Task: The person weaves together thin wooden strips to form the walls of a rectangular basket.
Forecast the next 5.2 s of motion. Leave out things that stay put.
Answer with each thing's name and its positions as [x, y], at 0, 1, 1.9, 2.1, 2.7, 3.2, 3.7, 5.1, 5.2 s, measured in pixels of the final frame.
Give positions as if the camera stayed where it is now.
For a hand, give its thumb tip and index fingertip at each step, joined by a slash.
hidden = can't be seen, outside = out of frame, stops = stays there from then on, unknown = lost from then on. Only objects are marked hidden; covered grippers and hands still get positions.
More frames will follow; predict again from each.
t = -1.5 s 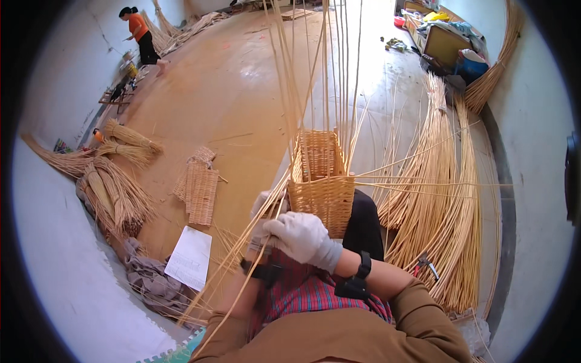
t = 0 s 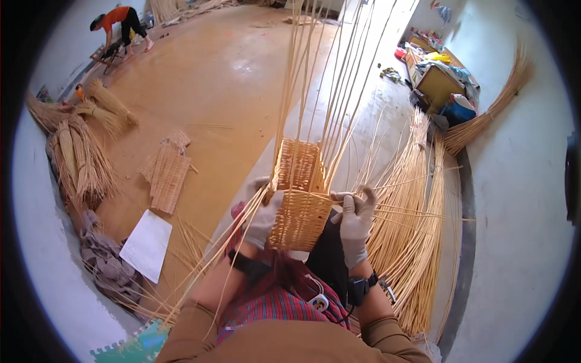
left hand: [280, 196]/[273, 193] [261, 178]/[258, 167] [252, 185]/[251, 182] [253, 178]/[255, 174] [276, 178]/[282, 174] [274, 169]/[279, 160] [293, 178]/[291, 180] [257, 201]/[255, 191] [257, 202]/[254, 191]
right hand: [347, 202]/[354, 191] [276, 199]/[278, 187] [279, 197]/[277, 192] [278, 195]/[276, 190] [279, 148]/[288, 138] [329, 197]/[322, 196] [312, 146]/[317, 118] [247, 240]/[231, 221] [246, 241]/[231, 223]

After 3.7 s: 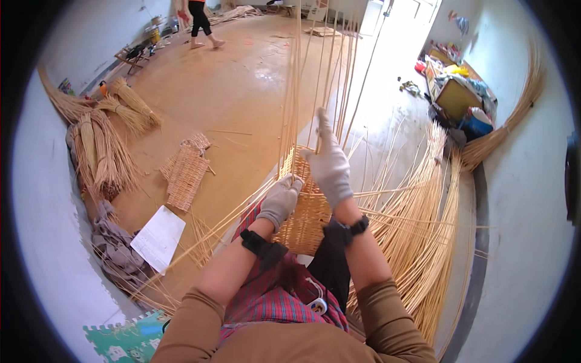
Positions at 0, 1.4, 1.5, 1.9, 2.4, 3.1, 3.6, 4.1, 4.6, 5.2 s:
rectangular wicker basket: [304, 200] [310, 194] [309, 194] [314, 190] [316, 192] [310, 193] [307, 194] [311, 196] [311, 195] [314, 188]
left hand: [302, 182]/[301, 184] [267, 202]/[266, 192] [267, 202]/[265, 192] [285, 214]/[284, 198] [281, 196]/[282, 183] [283, 197]/[283, 191] [293, 195]/[289, 193] [293, 192]/[286, 192] [307, 214]/[301, 198] [313, 218]/[317, 202]
right hand: [320, 150]/[326, 124] [252, 236]/[238, 215] [251, 236]/[238, 218] [267, 257]/[260, 242] [262, 218]/[265, 193] [280, 242]/[281, 229] [317, 189]/[324, 169] [309, 158]/[305, 138] [361, 198]/[364, 201] [314, 226]/[314, 216]

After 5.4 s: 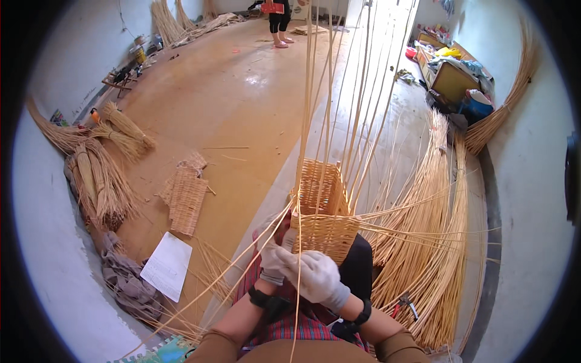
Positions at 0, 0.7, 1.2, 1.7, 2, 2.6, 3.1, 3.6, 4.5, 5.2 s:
rectangular wicker basket: [323, 214] [323, 216] [320, 218] [319, 218] [324, 218] [338, 241] [342, 234] [334, 235] [344, 233] [352, 243]
left hand: [292, 231]/[283, 221] [305, 232]/[295, 212] [312, 228]/[300, 215] [324, 213]/[299, 217] [318, 220]/[297, 210] [316, 218]/[306, 195] [348, 211]/[334, 194] [351, 217]/[340, 203] [351, 213]/[345, 195] [338, 209]/[344, 194]
right hand: [284, 272]/[281, 255] [320, 246]/[321, 240] [350, 227]/[347, 223] [345, 170]/[353, 147] [352, 251]/[362, 237] [358, 246]/[375, 228] [336, 232]/[351, 194] [339, 238]/[351, 203] [388, 210]/[378, 208] [381, 214]/[382, 203]

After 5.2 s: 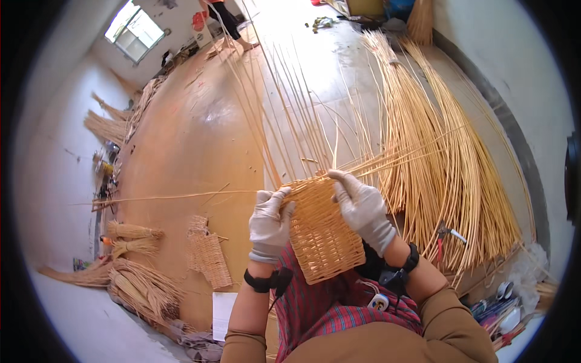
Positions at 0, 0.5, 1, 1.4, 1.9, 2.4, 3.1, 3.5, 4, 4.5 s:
left hand: [292, 206]/[288, 189] [288, 221]/[290, 198] [294, 253]/[276, 237] [293, 250]/[280, 240] [276, 203]/[270, 205] [277, 194]/[278, 200] [275, 208]/[279, 210] [266, 214]/[271, 217] [264, 218]/[266, 220] [266, 219]/[268, 217]
right hand: [332, 185]/[329, 174] [294, 206]/[304, 194] [361, 237]/[365, 217] [376, 241]/[387, 219] [378, 241]/[388, 219] [378, 232]/[386, 214] [349, 181]/[348, 183] [337, 185]/[340, 183] [337, 187]/[335, 187] [342, 193]/[341, 196]

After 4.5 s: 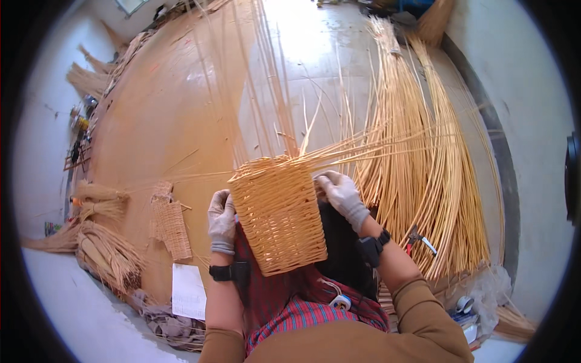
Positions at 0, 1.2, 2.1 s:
rectangular wicker basket: [279, 215] [320, 196] [334, 203]
left hand: [231, 197]/[233, 195] [306, 189]/[286, 163] [270, 193]/[268, 202]
right hand: [318, 180]/[316, 183] [380, 211]/[380, 203] [376, 217]/[378, 208]

